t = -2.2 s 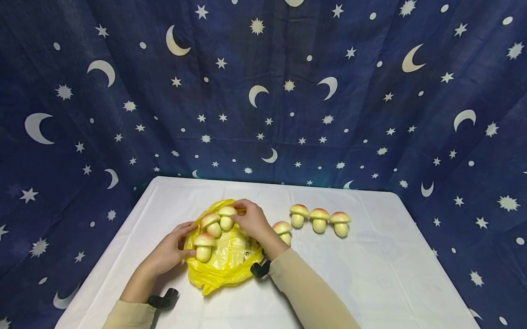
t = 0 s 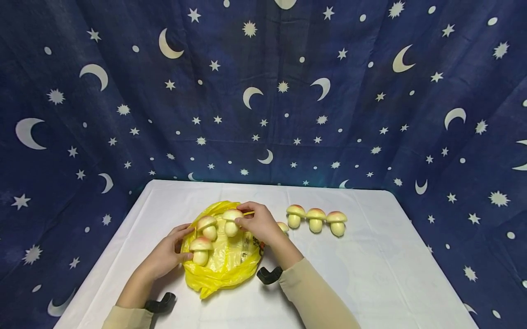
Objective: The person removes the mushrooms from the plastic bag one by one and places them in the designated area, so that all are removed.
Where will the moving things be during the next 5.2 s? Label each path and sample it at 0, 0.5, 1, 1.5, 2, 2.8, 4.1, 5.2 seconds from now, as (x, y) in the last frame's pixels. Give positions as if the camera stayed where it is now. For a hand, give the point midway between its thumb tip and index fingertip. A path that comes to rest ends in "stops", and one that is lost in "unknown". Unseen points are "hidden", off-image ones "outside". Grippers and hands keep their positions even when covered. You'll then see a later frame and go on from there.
toy mushroom with reddish cap: (232, 222) (241, 223) (258, 222) (272, 222) (285, 223) (299, 230) (304, 237) (301, 240)
right hand: (235, 216) (244, 217) (263, 216) (278, 216) (292, 217) (305, 224) (310, 232) (309, 225)

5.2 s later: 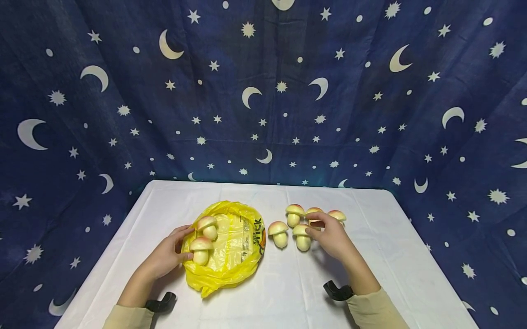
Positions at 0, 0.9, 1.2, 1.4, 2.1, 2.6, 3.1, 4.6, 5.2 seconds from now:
right hand: (308, 225) (294, 223) (302, 223) (304, 223) (290, 223) (274, 223) (283, 223) (292, 212) (261, 222)

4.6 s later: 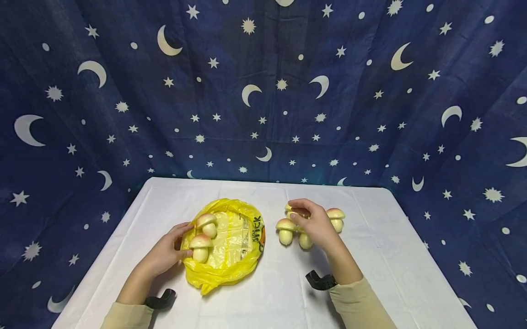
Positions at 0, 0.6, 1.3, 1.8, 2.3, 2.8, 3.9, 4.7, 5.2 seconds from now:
toy mushroom with reddish cap: (201, 248) (201, 248) (201, 248) (201, 248) (201, 248) (202, 249) (217, 247) (243, 241) (259, 238)
right hand: (292, 210) (261, 220) (231, 231) (217, 237) (208, 238) (203, 242) (218, 240) (246, 233) (263, 231)

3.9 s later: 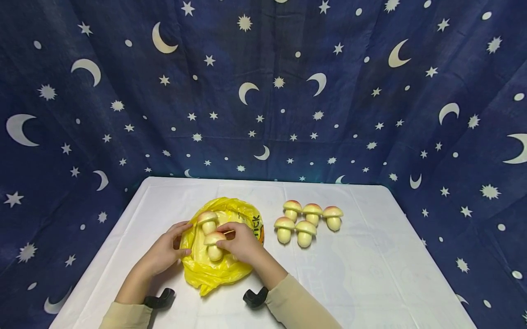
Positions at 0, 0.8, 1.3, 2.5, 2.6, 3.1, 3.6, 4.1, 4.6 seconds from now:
toy mushroom with reddish cap: (215, 246) (241, 240) (257, 237) (298, 230) (301, 229) (313, 228) (323, 230) (330, 233) (327, 235)
right hand: (216, 239) (243, 232) (261, 230) (304, 223) (307, 222) (319, 222) (328, 222) (335, 226) (332, 229)

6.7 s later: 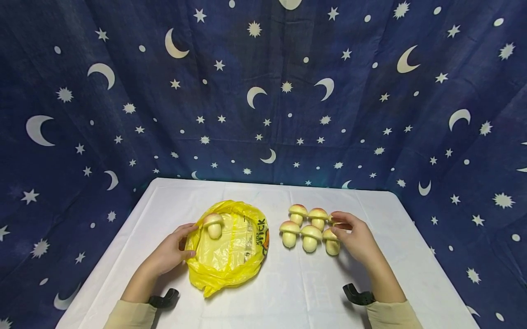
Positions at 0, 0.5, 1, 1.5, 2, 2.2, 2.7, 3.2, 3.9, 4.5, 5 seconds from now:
right hand: (334, 222) (319, 221) (297, 219) (278, 217) (263, 220) (257, 220) (246, 220) (235, 218) (223, 218) (217, 218) (214, 220)

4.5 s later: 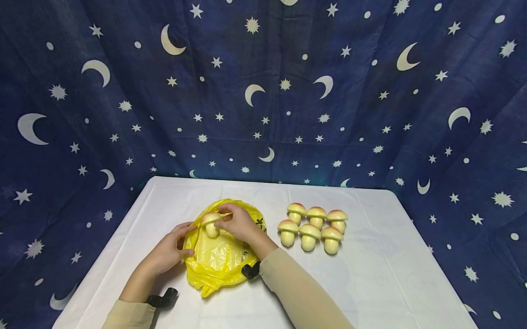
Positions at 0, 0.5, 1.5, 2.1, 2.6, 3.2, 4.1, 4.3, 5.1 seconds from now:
toy mushroom with reddish cap: (212, 225) (211, 224) (212, 225) (216, 226) (221, 224) (228, 223) (245, 225) (250, 226) (279, 225)
right hand: (215, 217) (211, 220) (211, 223) (216, 223) (221, 222) (228, 222) (245, 222) (251, 224) (282, 222)

